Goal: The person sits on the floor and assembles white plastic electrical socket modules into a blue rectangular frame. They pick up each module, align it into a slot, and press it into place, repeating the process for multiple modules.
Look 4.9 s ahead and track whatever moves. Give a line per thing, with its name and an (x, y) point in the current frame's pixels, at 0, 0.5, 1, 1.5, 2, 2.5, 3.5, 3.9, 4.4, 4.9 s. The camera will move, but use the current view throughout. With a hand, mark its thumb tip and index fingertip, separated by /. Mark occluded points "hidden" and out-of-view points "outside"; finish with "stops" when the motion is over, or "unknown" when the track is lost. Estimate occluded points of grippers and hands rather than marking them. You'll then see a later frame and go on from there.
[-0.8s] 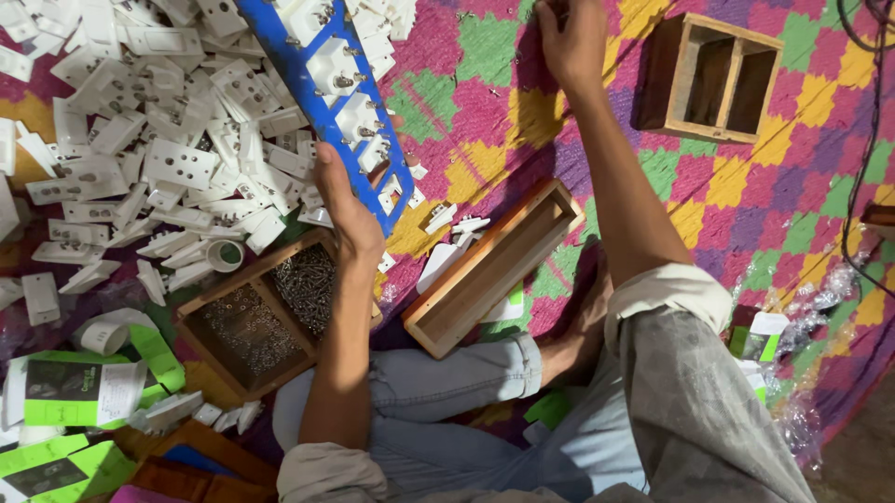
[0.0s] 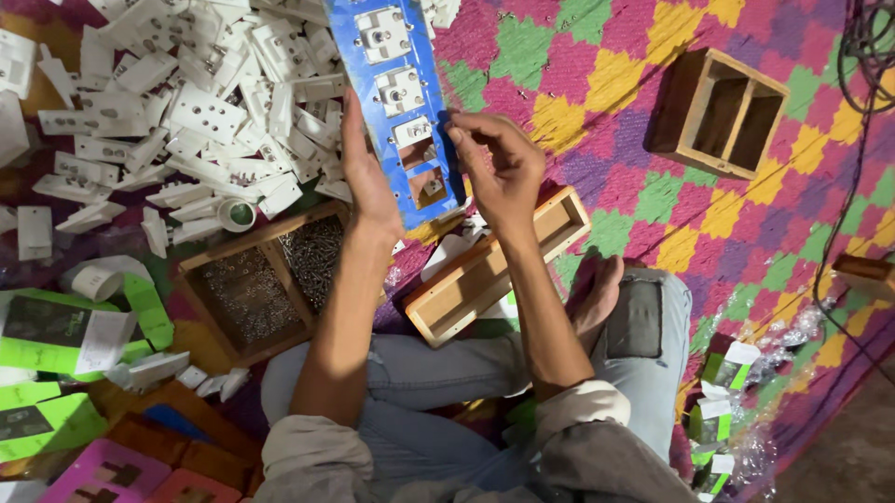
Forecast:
blue rectangular switchboard frame: (393, 77) (400, 78) (403, 79) (403, 77) (399, 77) (395, 78) (399, 79) (479, 69) (568, 163) (526, 153)
left hand: (342, 94)/(429, 90) (350, 94)/(421, 84) (351, 92)/(419, 82) (350, 91)/(420, 83) (345, 93)/(419, 78) (339, 93)/(417, 75) (342, 94)/(428, 84) (458, 164)/(421, 113) (496, 155)/(494, 153) (463, 134)/(471, 139)
right hand: (456, 136)/(459, 121) (444, 133)/(448, 121) (447, 131)/(448, 119) (446, 129)/(449, 117) (432, 160)/(448, 121) (428, 174)/(444, 149) (430, 169)/(452, 128) (499, 175)/(499, 122) (569, 188)/(545, 173) (467, 229)/(454, 205)

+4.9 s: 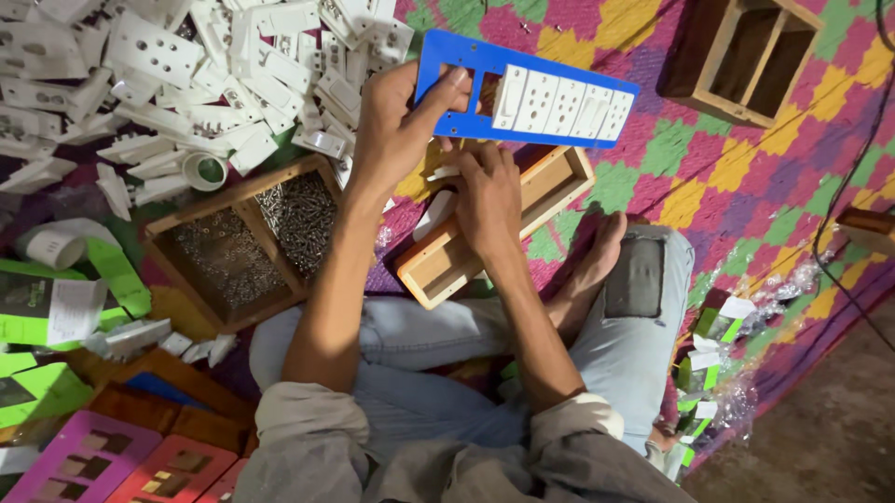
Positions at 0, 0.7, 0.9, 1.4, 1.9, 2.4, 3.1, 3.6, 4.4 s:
blue rectangular switchboard frame: (529, 98) (530, 78) (530, 76) (532, 73) (532, 88) (504, 107) (509, 114) (515, 112) (507, 116)
white plastic switch module: (445, 172) (498, 161) (487, 171) (479, 178) (520, 126) (489, 109) (479, 111) (493, 104) (476, 112)
left hand: (458, 76)/(466, 82) (439, 59)/(450, 72) (436, 59)/(448, 70) (432, 58)/(445, 67) (439, 65)/(451, 79) (456, 83)/(464, 91) (451, 83)/(458, 89) (471, 74)/(468, 88) (457, 92)/(456, 97)
right hand: (462, 183)/(448, 157) (508, 177)/(509, 153) (491, 187)/(498, 161) (481, 195)/(490, 168) (519, 142)/(534, 112) (505, 110)/(512, 60) (510, 133)/(513, 112) (377, 266)/(366, 243) (359, 274)/(356, 255)

